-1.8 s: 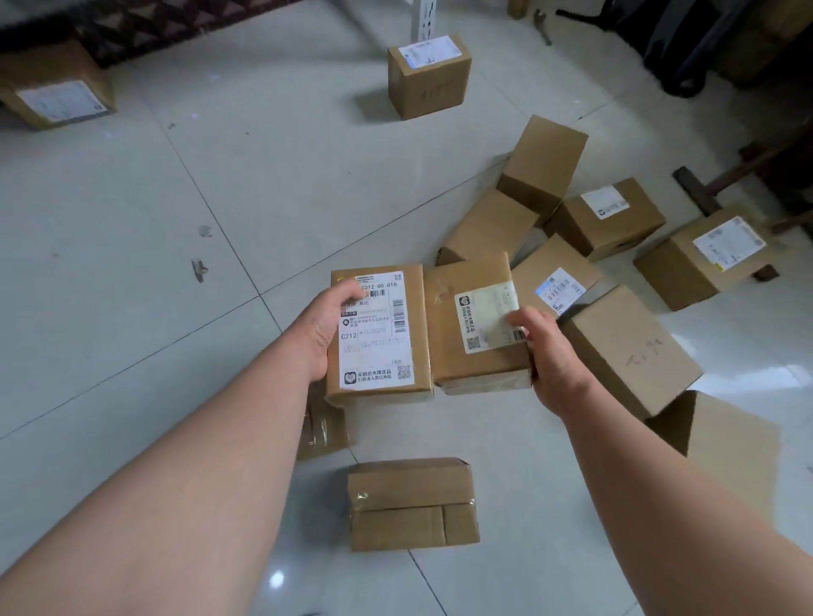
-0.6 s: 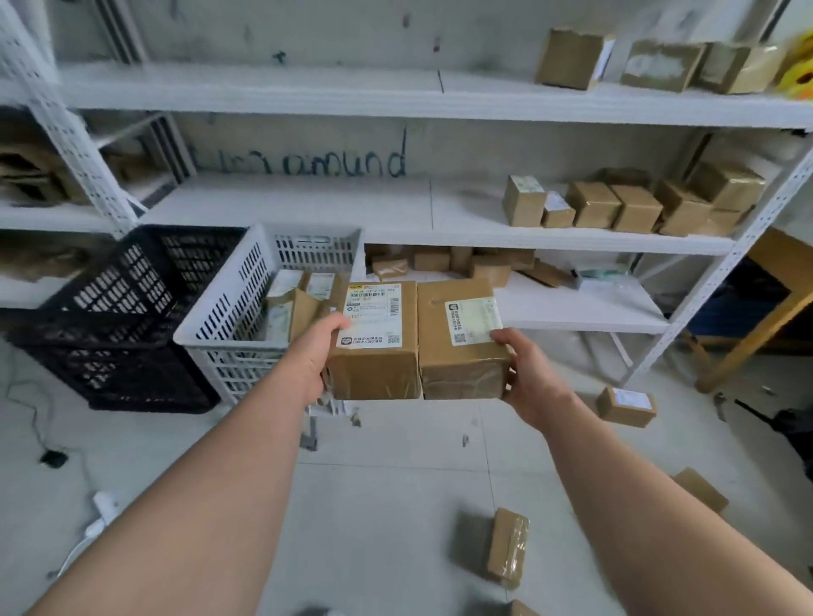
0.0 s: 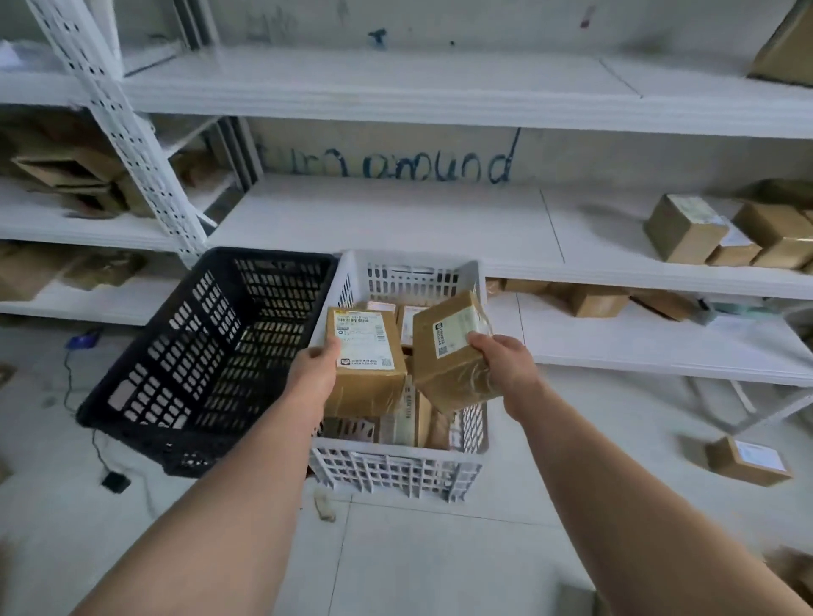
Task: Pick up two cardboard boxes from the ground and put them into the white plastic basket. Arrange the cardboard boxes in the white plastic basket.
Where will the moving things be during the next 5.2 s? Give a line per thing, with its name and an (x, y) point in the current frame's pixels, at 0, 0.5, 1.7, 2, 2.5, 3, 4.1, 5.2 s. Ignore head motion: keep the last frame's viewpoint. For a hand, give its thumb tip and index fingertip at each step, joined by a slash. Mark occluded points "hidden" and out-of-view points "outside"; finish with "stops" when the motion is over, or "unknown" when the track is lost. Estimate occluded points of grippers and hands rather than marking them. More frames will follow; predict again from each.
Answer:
cardboard box with large white yellow-cornered label: (363, 361) (372, 328) (363, 355) stops
cardboard box with pale green label: (453, 352) (438, 315) (443, 329) stops
left hand: (334, 329)/(336, 349) (351, 300)/(347, 313) (517, 341)/(523, 349) (648, 477)/(648, 496) outside outside outside outside
right hand: (467, 332)/(476, 342) (441, 290)/(457, 304) (590, 403)/(588, 392) outside/(776, 593) outside outside outside outside

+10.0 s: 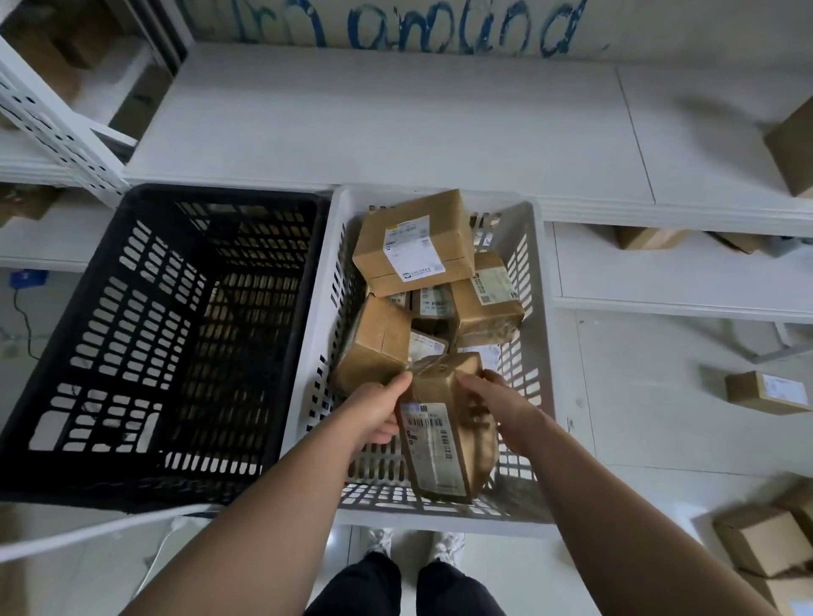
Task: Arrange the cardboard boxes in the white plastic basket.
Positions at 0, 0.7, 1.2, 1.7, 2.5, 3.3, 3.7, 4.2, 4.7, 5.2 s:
cardboard box with large white yellow-cornered label: (373, 343) (373, 343) (373, 343) (373, 343) (373, 343) (373, 343) (365, 353) (372, 352) (374, 356) (387, 327)
long cardboard box with large blue-striped label: (445, 429) (438, 424) (461, 435) (430, 447) (416, 453) (398, 450) stops
left hand: (411, 371)/(409, 402) (423, 385)/(393, 368) (411, 389)/(405, 414) (384, 409)/(383, 414) (364, 433)/(368, 444) (350, 400)/(353, 386) (373, 392)/(363, 364) (396, 385)/(366, 350) (398, 398)/(366, 347) (380, 335)/(358, 321)
right hand: (452, 376)/(466, 381) (445, 372)/(436, 373) (459, 399)/(445, 393) (425, 401)/(431, 405) (424, 418)/(435, 432) (440, 389)/(432, 384) (427, 376)/(411, 360) (435, 380)/(418, 361) (442, 384)/(429, 367) (429, 336)/(416, 358)

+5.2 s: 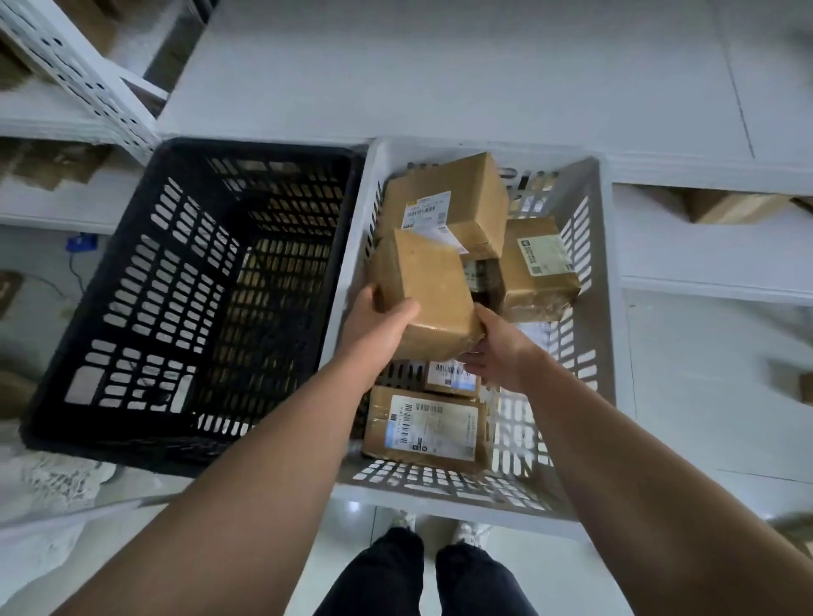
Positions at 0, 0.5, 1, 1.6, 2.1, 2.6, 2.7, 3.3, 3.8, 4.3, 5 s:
cardboard box with large white yellow-cornered label: (424, 293) (443, 320) (442, 300) (415, 311) (416, 332) (409, 331) (407, 325) (414, 326) (411, 343) (412, 361) (412, 361)
cardboard box with pale green label: (536, 268) (536, 268) (536, 268) (536, 268) (536, 268) (536, 268) (536, 268) (536, 268) (536, 268) (536, 260) (526, 289)
left hand: (417, 302)/(392, 287) (414, 313)/(415, 314) (414, 303)/(419, 312) (395, 303)/(380, 283) (387, 338)/(387, 329) (389, 354)/(385, 304) (393, 358)/(407, 317) (408, 334)/(420, 284) (434, 351)/(427, 301) (510, 277)/(489, 288) (524, 280)/(482, 295)
right hand: (469, 307)/(453, 331) (466, 325)/(469, 316) (475, 305)/(467, 317) (444, 326)/(431, 322) (452, 345)/(445, 333) (462, 353)/(449, 348) (471, 349)/(457, 338) (480, 346)/(466, 334) (479, 344)/(469, 331) (544, 297)/(535, 279) (571, 271)/(565, 264)

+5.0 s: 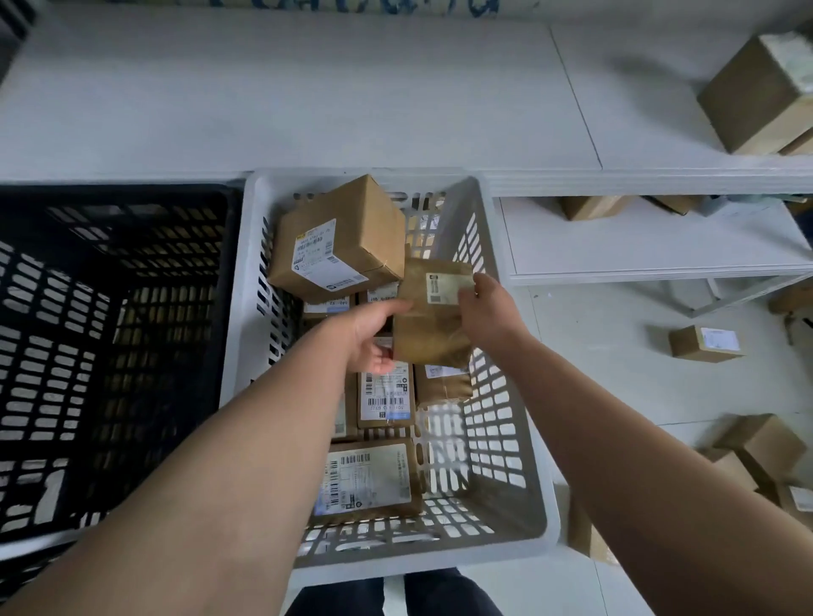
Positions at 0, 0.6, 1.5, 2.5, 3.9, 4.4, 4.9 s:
cardboard box with pale green label: (432, 311) (437, 378) (450, 438) (450, 450) stops
cardboard box with label folded over its edge: (338, 239) (338, 239) (338, 239) (338, 239) (375, 231) (378, 249) (361, 245)
left hand: (427, 307)/(392, 321) (386, 396)/(395, 388) (386, 444)/(389, 405) (361, 323)/(342, 320) (338, 302)/(335, 294) (351, 350)/(357, 337) (317, 217)/(323, 247)
right hand: (468, 291)/(464, 283) (438, 374)/(455, 328) (415, 455)/(465, 388) (427, 344)/(433, 318) (396, 267)/(445, 209) (399, 255)/(443, 239) (382, 257)/(402, 260)

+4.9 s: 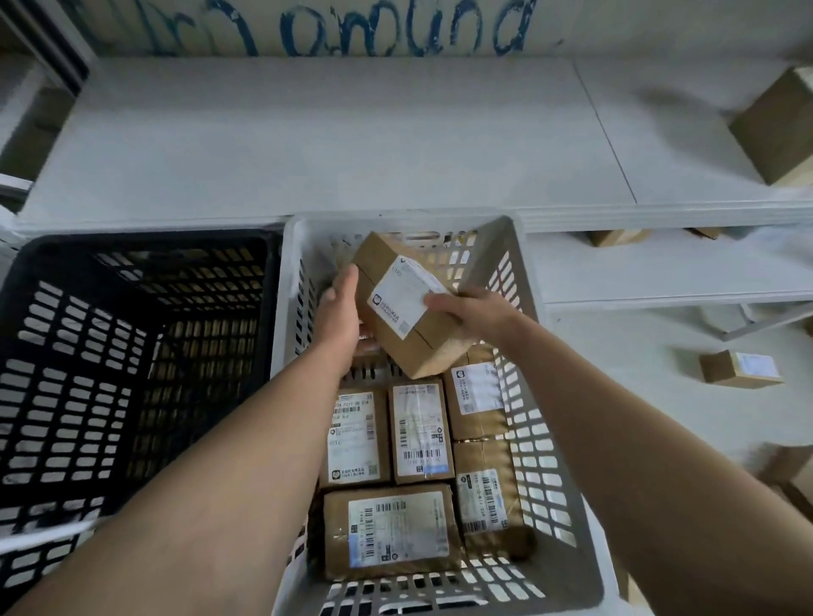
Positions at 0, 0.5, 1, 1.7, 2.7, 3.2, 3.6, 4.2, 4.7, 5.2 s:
cardboard box with label folded over its edge: (410, 302) (425, 304) (384, 324) (462, 296) (470, 276) (458, 289) (453, 286) (459, 288) (462, 284) (466, 277)
small cardboard box with white and yellow label: (424, 349) (424, 349) (424, 349) (424, 349) (424, 349) (424, 349) (424, 349) (424, 349) (414, 311) (414, 301)
left hand: (357, 264)/(359, 289) (405, 289)/(357, 248) (369, 310)/(355, 299) (412, 295)/(418, 277) (438, 363)/(443, 348) (370, 366)/(366, 351) (387, 340)/(345, 314) (375, 364)/(340, 326) (408, 337)/(395, 335) (444, 329)/(388, 300)
right hand: (421, 304)/(438, 301) (441, 321)/(437, 303) (422, 324)/(409, 332) (427, 317)/(500, 259) (445, 301)/(501, 243) (438, 325)/(486, 255) (436, 323)/(480, 245) (438, 319)/(484, 254) (439, 313)/(489, 249) (447, 303)/(495, 245)

